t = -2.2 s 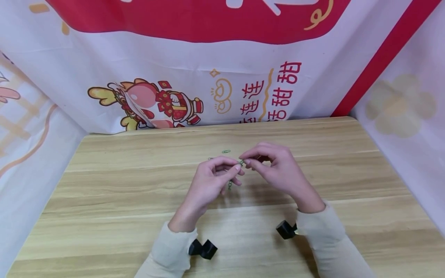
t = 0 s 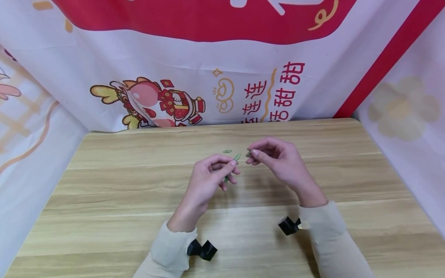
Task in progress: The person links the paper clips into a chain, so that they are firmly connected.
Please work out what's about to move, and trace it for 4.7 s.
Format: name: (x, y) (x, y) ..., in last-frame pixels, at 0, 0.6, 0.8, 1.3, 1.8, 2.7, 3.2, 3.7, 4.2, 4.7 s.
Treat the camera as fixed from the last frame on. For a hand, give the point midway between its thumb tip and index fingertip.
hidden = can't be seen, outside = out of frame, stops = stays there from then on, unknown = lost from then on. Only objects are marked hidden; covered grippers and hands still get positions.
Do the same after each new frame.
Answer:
green paper clip: (248, 154) (247, 154) (247, 154) (243, 158) (240, 158) (244, 161) (238, 158) hidden hidden hidden
left hand: (233, 162) (234, 163) (235, 163) (234, 163) (233, 162) (237, 166) (234, 162) (223, 154) (222, 154) (226, 157)
right hand: (248, 150) (244, 149) (244, 149) (241, 153) (238, 156) (245, 155) (241, 155) (224, 177) (225, 179) (229, 179)

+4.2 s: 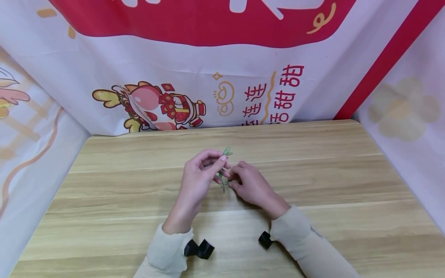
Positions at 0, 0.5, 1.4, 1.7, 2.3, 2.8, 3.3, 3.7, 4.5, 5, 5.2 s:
green paper clip chain: (222, 175) (224, 177) (227, 178) (228, 179) (228, 179) (227, 179) (229, 180) (230, 184) (216, 177) stops
green paper clip: (231, 181) (231, 182) (243, 153) (244, 153) (240, 156) (242, 156) (245, 156) (241, 162) (219, 152) stops
left hand: (222, 156) (227, 159) (231, 162) (231, 163) (233, 166) (231, 163) (235, 167) (236, 166) (217, 154) stops
right hand: (226, 181) (230, 181) (242, 154) (242, 152) (240, 156) (242, 155) (245, 155) (242, 160) (234, 164) (216, 174) (216, 175)

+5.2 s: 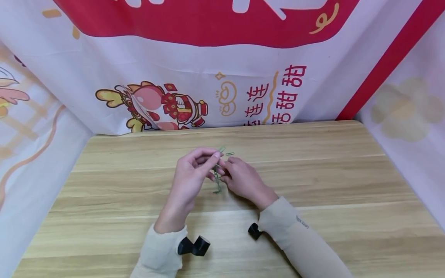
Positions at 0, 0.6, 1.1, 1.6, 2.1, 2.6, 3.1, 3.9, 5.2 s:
green paper clip chain: (216, 177) (219, 178) (223, 180) (227, 181) (228, 181) (228, 182) (229, 183) stops
green paper clip: hidden (234, 172) (245, 163) (250, 160) (251, 158) (249, 159) (246, 159) (241, 162) (242, 164)
left hand: (217, 153) (221, 157) (227, 160) (232, 163) (232, 163) (233, 163) (235, 164) (235, 164) (239, 168)
right hand: (218, 175) (231, 171) (242, 159) (248, 156) (250, 154) (248, 153) (244, 154) (239, 159) (242, 159)

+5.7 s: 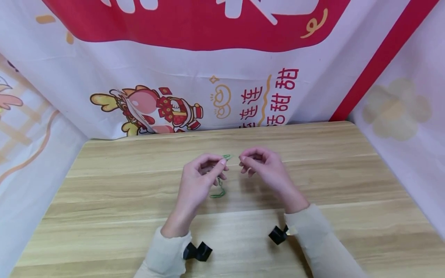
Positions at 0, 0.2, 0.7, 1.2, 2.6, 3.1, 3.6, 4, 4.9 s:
green paper clip: hidden hidden hidden hidden (233, 165) (234, 157) stops
right hand: (237, 158) (229, 165) (216, 169) (218, 170) (232, 167) (233, 158) (233, 157) (231, 157) (233, 161)

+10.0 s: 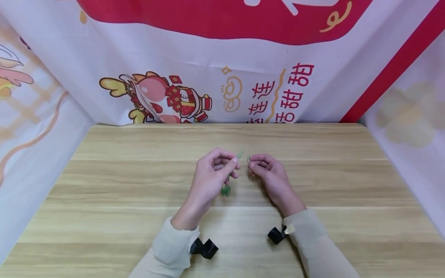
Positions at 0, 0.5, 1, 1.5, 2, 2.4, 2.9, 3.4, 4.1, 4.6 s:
green paper clip chain: (227, 182) (227, 183) (230, 183) (230, 182) (229, 182) (228, 182) (227, 183) (219, 181) stops
green paper clip: (249, 160) (247, 152) (246, 154) (246, 156) (244, 157) (247, 155) (242, 158) (230, 148) (217, 142) (225, 146)
left hand: (234, 158) (234, 159) (236, 160) (236, 162) (233, 160) (233, 160) (237, 162) (222, 152) (211, 145) (218, 149)
right hand: (246, 161) (247, 154) (247, 156) (247, 156) (246, 157) (250, 154) (244, 155) (231, 156) (215, 156) (219, 160)

